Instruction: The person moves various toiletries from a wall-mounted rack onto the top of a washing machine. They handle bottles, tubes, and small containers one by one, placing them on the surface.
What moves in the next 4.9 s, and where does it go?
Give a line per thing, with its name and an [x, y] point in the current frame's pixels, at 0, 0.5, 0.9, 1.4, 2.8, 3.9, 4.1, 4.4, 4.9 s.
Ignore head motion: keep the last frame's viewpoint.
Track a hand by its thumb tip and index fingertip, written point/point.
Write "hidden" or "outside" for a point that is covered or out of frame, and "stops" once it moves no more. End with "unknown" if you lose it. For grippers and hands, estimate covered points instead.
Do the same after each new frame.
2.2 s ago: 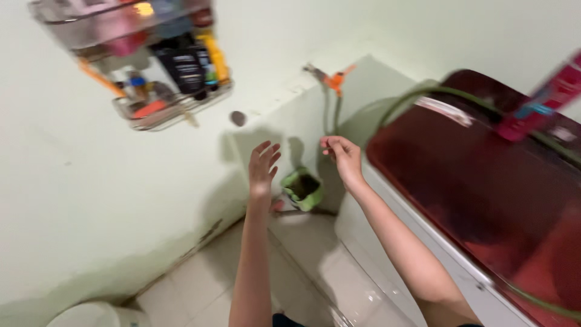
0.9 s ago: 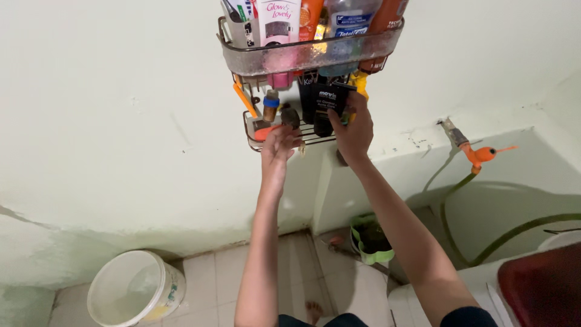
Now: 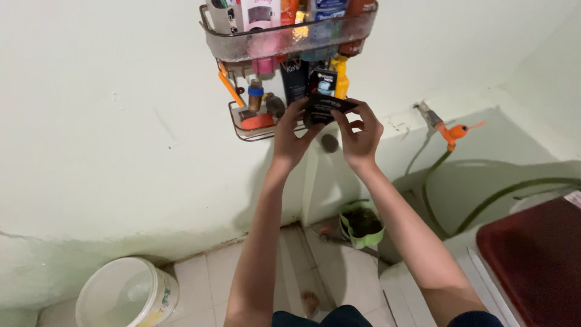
black Morris face wash tube: [323, 110] [401, 167] [515, 232] outside outside outside stops
left hand: [323, 125]/[310, 97] [393, 180]/[386, 154] [495, 247]/[493, 219] outside outside [512, 182]/[509, 163] [439, 153]/[438, 141] [354, 126]/[352, 118] [324, 116]/[318, 102]
right hand: [336, 111]/[343, 101] [412, 163]/[422, 158] [518, 242]/[528, 234] outside outside [540, 184]/[547, 182] [466, 151]/[474, 148] [382, 116]/[392, 104] [331, 88]/[339, 71]

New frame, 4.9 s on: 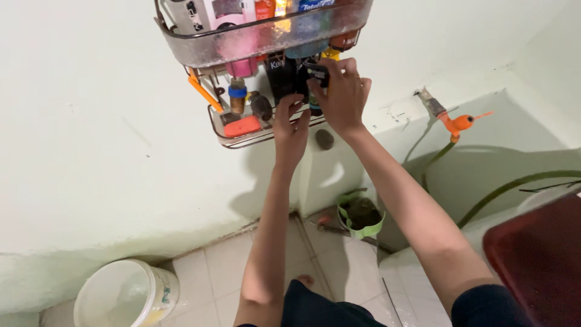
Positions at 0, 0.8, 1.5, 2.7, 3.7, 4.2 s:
small black and green Garnier tube: [316, 84] [359, 92] [517, 158] outside outside outside
left hand: [307, 113]/[301, 98] [353, 114]/[331, 83] [493, 177]/[503, 155] outside outside outside
right hand: [313, 82]/[321, 64] [373, 80]/[381, 80] [496, 168]/[500, 159] outside outside outside

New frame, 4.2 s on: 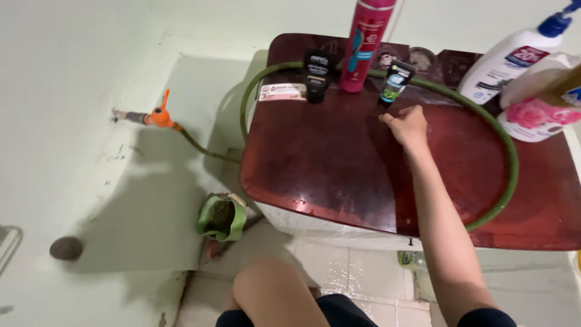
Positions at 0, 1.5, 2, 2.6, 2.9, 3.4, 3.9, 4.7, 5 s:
yellow pump bottle: outside outside outside outside outside [133, 130] [276, 108] [460, 88] [458, 88]
left hand: [402, 264]/[431, 237] outside outside outside outside [145, 145]/[132, 130] [277, 124]/[272, 111] [443, 134]/[428, 102] [446, 133]/[433, 100]
right hand: [384, 118]/[405, 114] [66, 217]/[61, 199] outside outside outside [125, 142]/[126, 109] [279, 122]/[285, 94] [456, 101]/[480, 80] [456, 100]/[475, 81]

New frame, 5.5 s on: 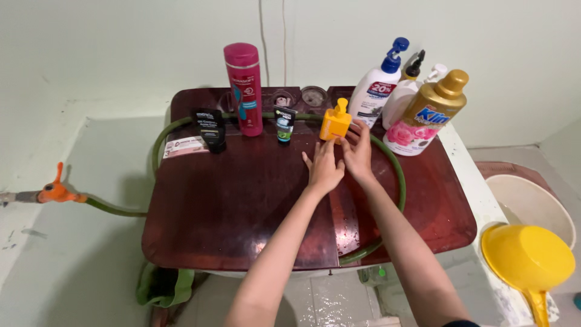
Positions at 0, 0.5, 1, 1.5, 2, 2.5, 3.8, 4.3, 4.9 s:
left hand: [341, 162]/[333, 138] [325, 154]/[321, 139] [250, 173]/[248, 160] [26, 309]/[29, 296] outside outside outside outside outside
right hand: [343, 140]/[355, 121] [336, 141]/[348, 130] [297, 138]/[304, 128] [102, 212]/[100, 207] outside outside outside outside outside

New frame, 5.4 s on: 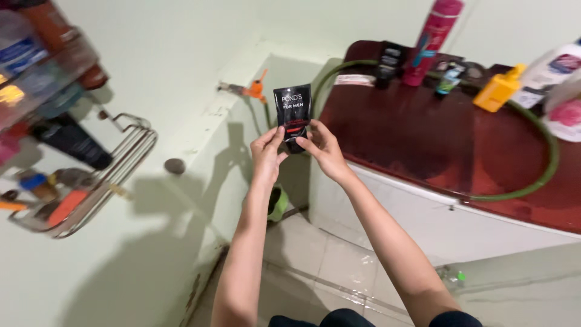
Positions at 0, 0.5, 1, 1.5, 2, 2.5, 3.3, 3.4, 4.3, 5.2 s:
black and red Pond's tube: [293, 114] [414, 114] [498, 118] [526, 115] [523, 111] [516, 115] [538, 120] stops
left hand: [280, 128]/[286, 126] [411, 141]/[408, 129] [489, 145]/[485, 130] [509, 138]/[509, 124] [501, 129]/[500, 115] [494, 135]/[488, 119] [491, 130]/[487, 126] [481, 130]/[476, 126] [292, 156]/[292, 150] [76, 238]/[89, 224]
right hand: [299, 139]/[304, 120] [420, 142]/[421, 126] [499, 146]/[505, 129] [524, 137]/[534, 126] [521, 133]/[529, 122] [509, 144]/[517, 133] [523, 137]/[519, 128] [519, 136]/[514, 125] [348, 127]/[339, 119] [145, 172]/[135, 165]

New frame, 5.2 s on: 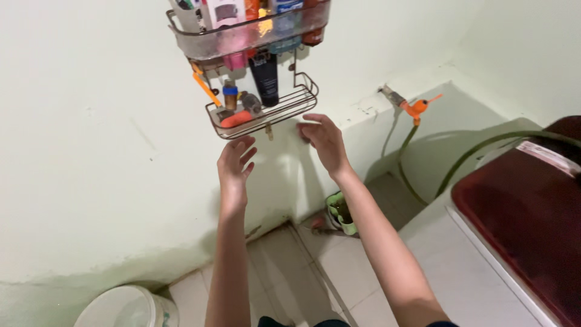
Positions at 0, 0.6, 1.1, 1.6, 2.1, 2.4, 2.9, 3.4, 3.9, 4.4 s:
black Kahf tube: [265, 79] [265, 80] [272, 87] [297, 77] [323, 111] [337, 137] [385, 140] [484, 178] outside outside
left hand: [239, 143]/[250, 139] [238, 124]/[244, 119] [240, 123]/[246, 119] [264, 125]/[269, 120] [302, 145]/[296, 141] [320, 163]/[319, 158] [367, 169]/[370, 163] [453, 205]/[452, 195] [578, 280]/[577, 265] outside
right hand: [305, 126]/[302, 116] [268, 98]/[285, 74] [264, 99]/[274, 82] [287, 89]/[304, 69] [318, 114]/[333, 96] [332, 138]/[344, 128] [382, 164]/[396, 148] [471, 212]/[487, 194] outside outside

